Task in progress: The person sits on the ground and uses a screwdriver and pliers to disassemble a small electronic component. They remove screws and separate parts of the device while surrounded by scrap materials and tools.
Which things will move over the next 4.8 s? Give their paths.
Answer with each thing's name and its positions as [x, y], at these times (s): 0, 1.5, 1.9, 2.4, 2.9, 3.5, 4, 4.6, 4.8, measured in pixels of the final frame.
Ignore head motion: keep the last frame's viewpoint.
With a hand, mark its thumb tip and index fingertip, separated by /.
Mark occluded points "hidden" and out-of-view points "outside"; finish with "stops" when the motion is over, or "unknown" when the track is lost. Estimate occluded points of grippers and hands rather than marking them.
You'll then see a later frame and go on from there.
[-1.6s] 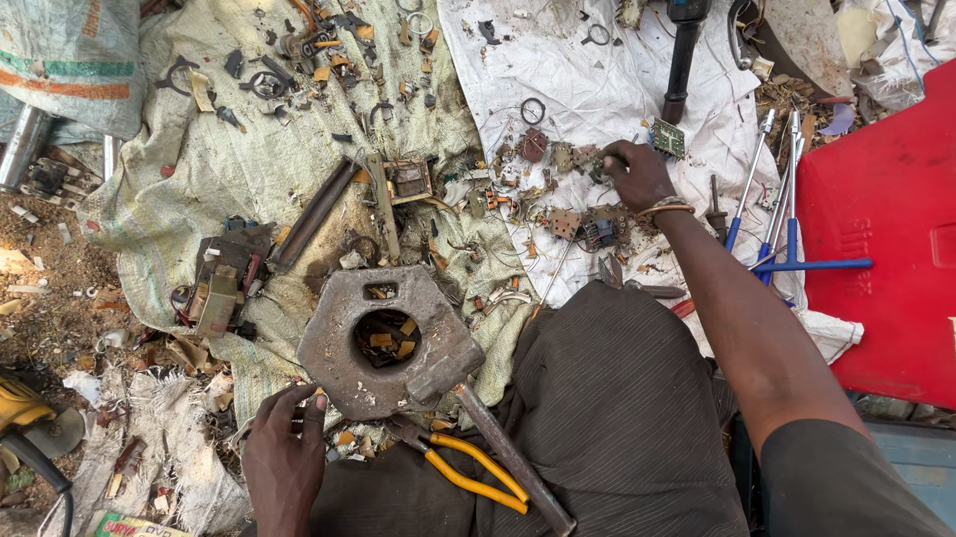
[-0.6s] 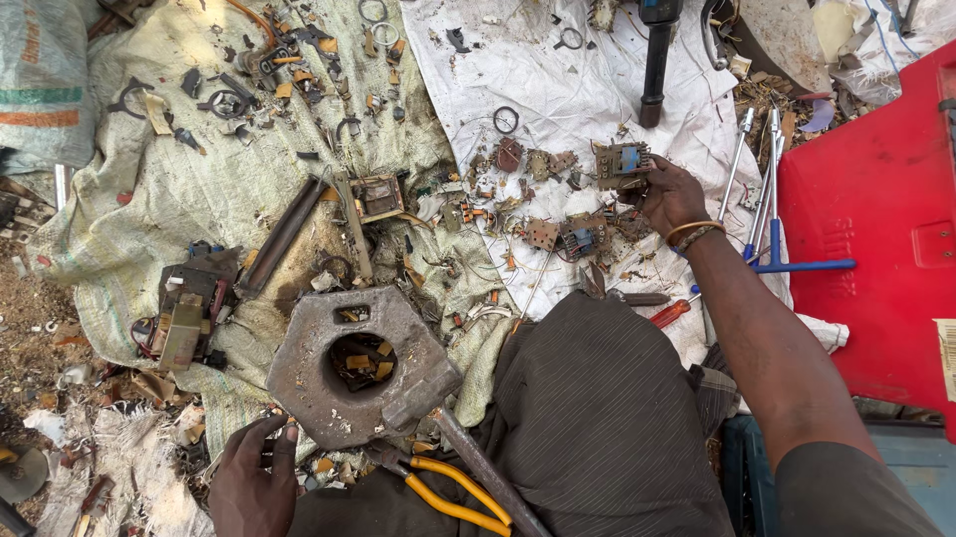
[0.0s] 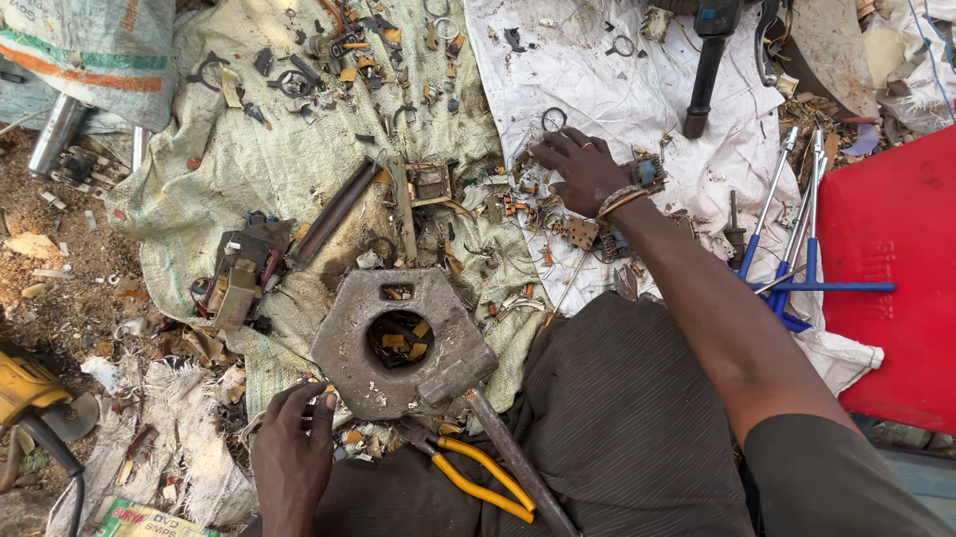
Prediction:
small reddish circuit board: [538, 157] hidden [598, 183] stops
small white plastic scrap: hidden hidden hidden hidden hidden hidden hidden [576, 297] [439, 397]
left hand: [330, 393]/[320, 386] [350, 397]/[341, 386] [346, 400]/[337, 389] [352, 401]/[342, 392] [350, 401]/[342, 393] [350, 403]/[342, 393] [351, 404]/[340, 391] [362, 407]/[352, 392] [358, 423]/[350, 408]
right hand: [555, 187]/[539, 148] [572, 206]/[575, 188] [481, 267]/[498, 263] [533, 289]/[530, 282] [569, 258]/[568, 255] [516, 289]/[516, 277] [503, 308]/[516, 305] [611, 289]/[584, 270] [495, 364]/[486, 356]

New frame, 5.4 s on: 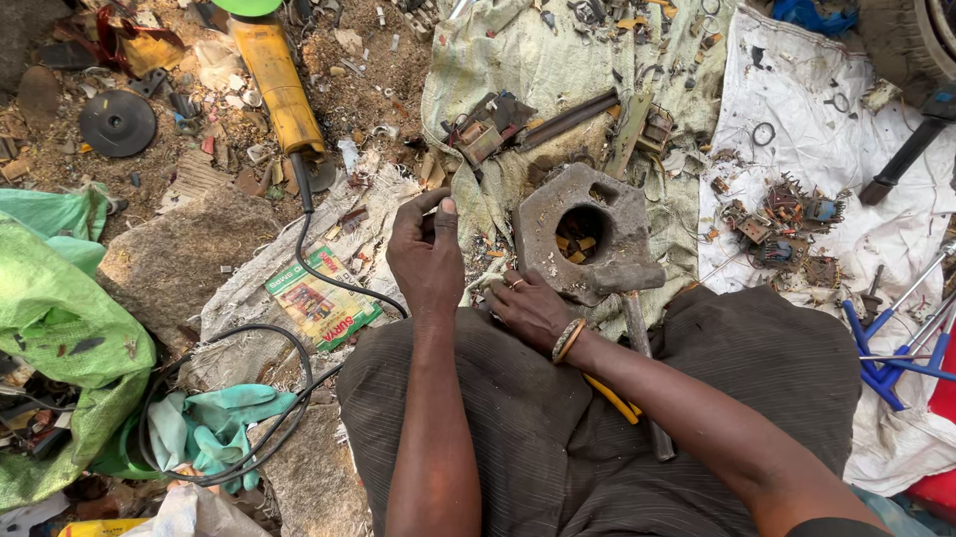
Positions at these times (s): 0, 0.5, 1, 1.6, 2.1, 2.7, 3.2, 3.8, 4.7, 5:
small transformer on a metal bracket: [647, 134] [647, 134] [647, 134] [647, 134] [658, 135] [586, 213] [549, 234] stops
thin piece of wire: hidden hidden hidden hidden hidden hidden hidden hidden [757, 376] [793, 391]
left hand: [447, 202]/[443, 194] [430, 195]/[426, 179] [450, 202]/[444, 190] [470, 191]/[458, 178] [465, 189]/[453, 181] [537, 228]/[513, 209] [512, 265]/[508, 237] [513, 259]/[508, 242] [607, 277]/[582, 239] [777, 430]/[776, 421]
right hand: [508, 310]/[492, 292] [630, 300]/[639, 303] outside/[616, 502] [700, 137]/[730, 92] [654, 159]/[679, 121] [575, 242]/[606, 198] [589, 255]/[595, 224] [629, 248]/[620, 248] [831, 424]/[812, 400] [850, 400]/[829, 367]

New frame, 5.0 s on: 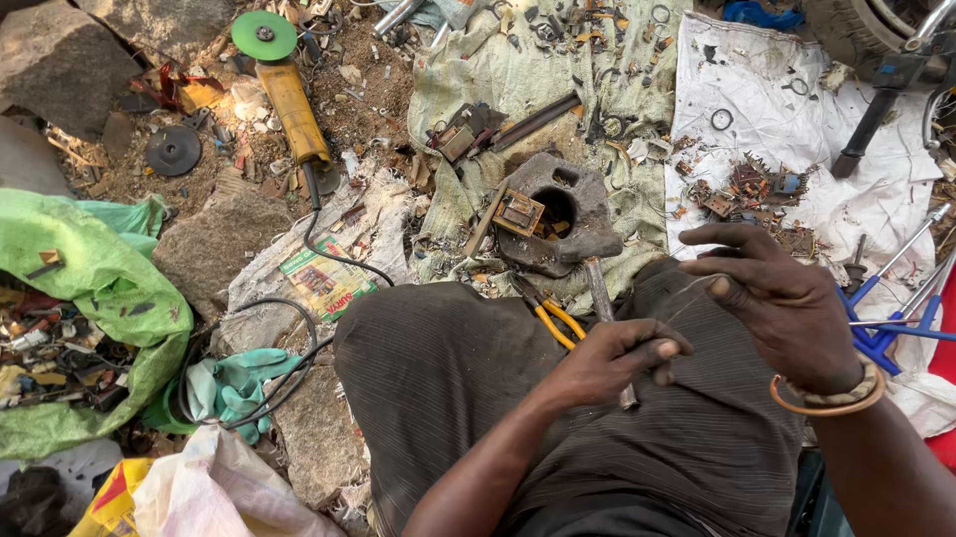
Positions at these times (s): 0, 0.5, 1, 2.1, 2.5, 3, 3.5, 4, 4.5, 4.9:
small transformer on a metal bracket: [514, 213] [514, 213] [514, 213] [505, 194] [518, 208] [539, 209] [534, 215] [518, 212] [527, 211] [539, 214]
screwdriver with amber handle: [666, 259] [666, 259] [666, 259] [666, 259] [666, 259] [666, 259] [666, 259] [666, 259] [666, 259] [689, 250]
left hand: [681, 343]/[692, 345] outside [278, 338]/[252, 323] [478, 238]/[475, 234] [489, 253]/[481, 253] [512, 241]/[501, 219] [499, 237]/[490, 218] [484, 233]/[475, 219] [496, 230]/[483, 213] [512, 233]/[497, 216]
right hand: [711, 293]/[693, 268] [596, 309]/[584, 288] [592, 302]/[586, 286] [569, 303]/[577, 298] [569, 296]/[577, 282] [816, 276]/[832, 270] [794, 356]/[802, 347] [721, 361]/[756, 335] [767, 292]/[774, 288] [656, 269]/[644, 265]

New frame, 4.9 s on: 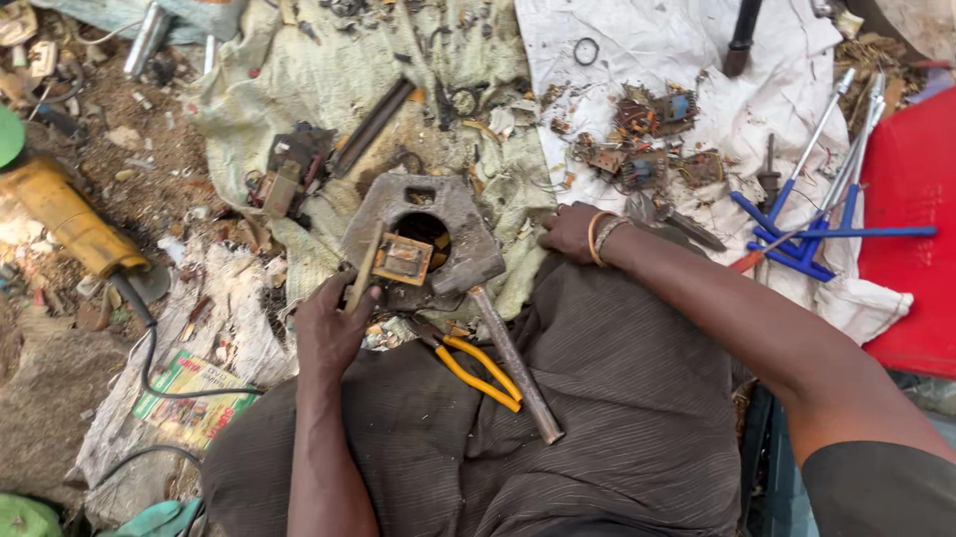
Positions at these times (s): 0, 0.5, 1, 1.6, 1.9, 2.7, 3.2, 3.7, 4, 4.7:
small transformer on a metal bracket: [397, 260] [400, 265] [395, 257] [398, 254] [404, 252] [413, 246] stops
screwdriver with amber handle: [586, 218] [619, 205] [539, 289] [480, 273] [485, 273] [490, 294] [493, 292] [495, 290] [491, 297] [495, 283]
left hand: [378, 289]/[354, 272] [373, 284]/[367, 281] [368, 281]/[368, 277] [374, 278]/[382, 266] [389, 306]/[367, 255] [393, 276]/[369, 237] [392, 278]/[370, 237] [391, 278]/[369, 237] [388, 277]/[368, 237] [349, 256]/[354, 230]
right hand: [563, 241]/[549, 239] [589, 220]/[599, 193] [555, 333]/[546, 297] [485, 295]/[476, 268] [489, 291]/[488, 270] [492, 312]/[492, 290] [494, 307]/[495, 287] [499, 306]/[496, 287] [497, 305]/[487, 296] [507, 294]/[518, 285]

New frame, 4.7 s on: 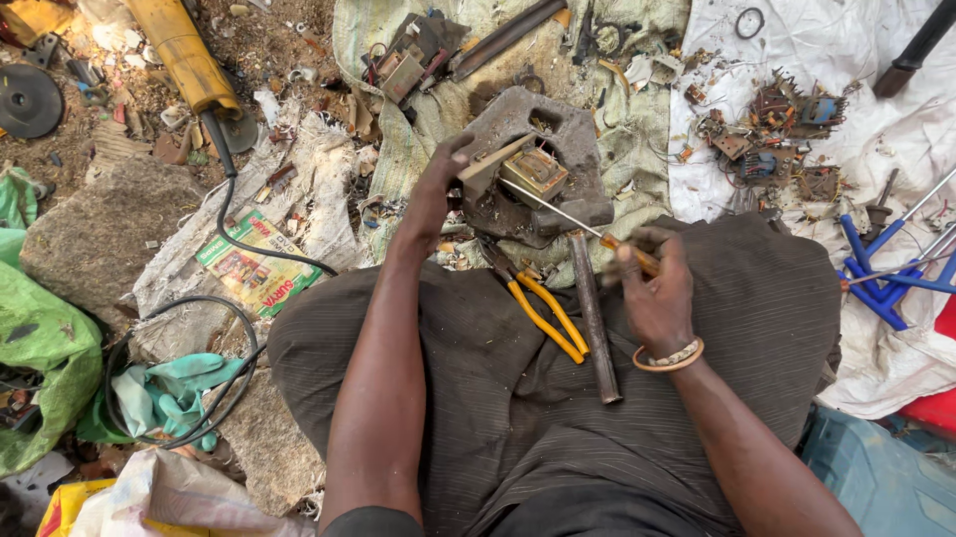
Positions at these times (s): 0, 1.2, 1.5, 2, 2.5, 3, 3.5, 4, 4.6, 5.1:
left hand: [462, 163]/[467, 141] [490, 178]/[496, 159] [486, 177]/[493, 159] [480, 178]/[487, 168] [474, 179]/[490, 166] [470, 180]/[486, 165] [472, 181]/[485, 162] [471, 177]/[486, 167] [469, 176]/[486, 163] [465, 177]/[484, 158]
right hand: [619, 247]/[627, 243] [616, 255]/[629, 247] [618, 250]/[631, 239] [608, 254]/[622, 243] [618, 254]/[630, 242] [598, 261]/[611, 247] [620, 256]/[616, 250] stops

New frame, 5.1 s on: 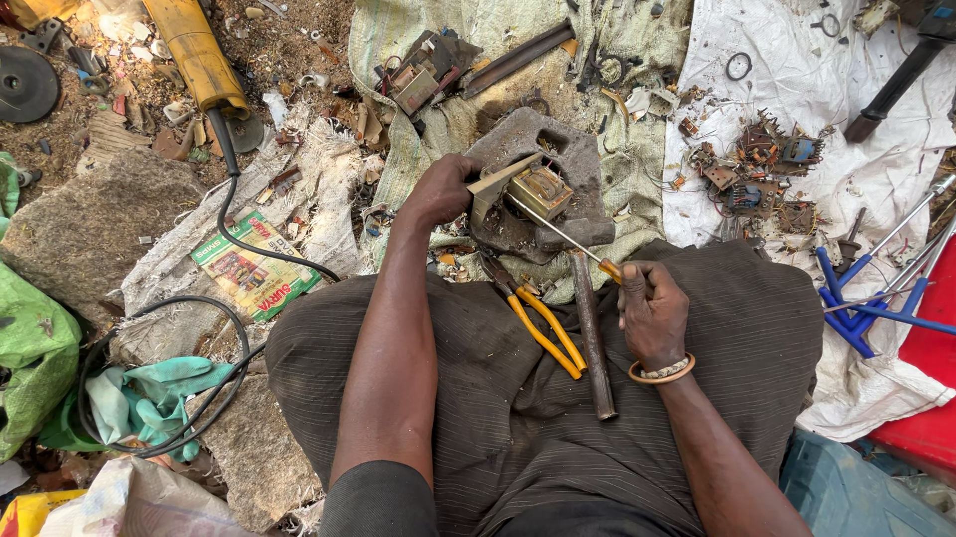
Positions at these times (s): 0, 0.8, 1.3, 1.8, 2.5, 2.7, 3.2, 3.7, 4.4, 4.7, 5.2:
yellow-handled pliers: [536, 318] [536, 318] [562, 322] [557, 280] [370, 213] [353, 153] [387, 151] [391, 147] [426, 139] stops
screwdriver with amber handle: [596, 260] [600, 255] [614, 250] [613, 252] [601, 252] [597, 248] [596, 285] [489, 195] [581, 227] [570, 224] [559, 228]
left hand: [471, 193]/[490, 176] [433, 169]/[435, 170] [557, 345]/[552, 325] [548, 271]/[550, 270] [277, 183]/[324, 193] [280, 138]/[318, 115] [339, 129]/[374, 115] [345, 124]/[378, 111] [384, 105]/[425, 95] stops
right hand: [622, 271]/[619, 272] [613, 270]/[623, 261] [627, 268]/[632, 260] [628, 263]/[634, 254] [619, 262]/[621, 253] [616, 264]/[620, 255] [612, 302]/[606, 296] [457, 205]/[481, 202] [549, 225]/[552, 218] [537, 225]/[544, 223] [531, 229]/[539, 226]

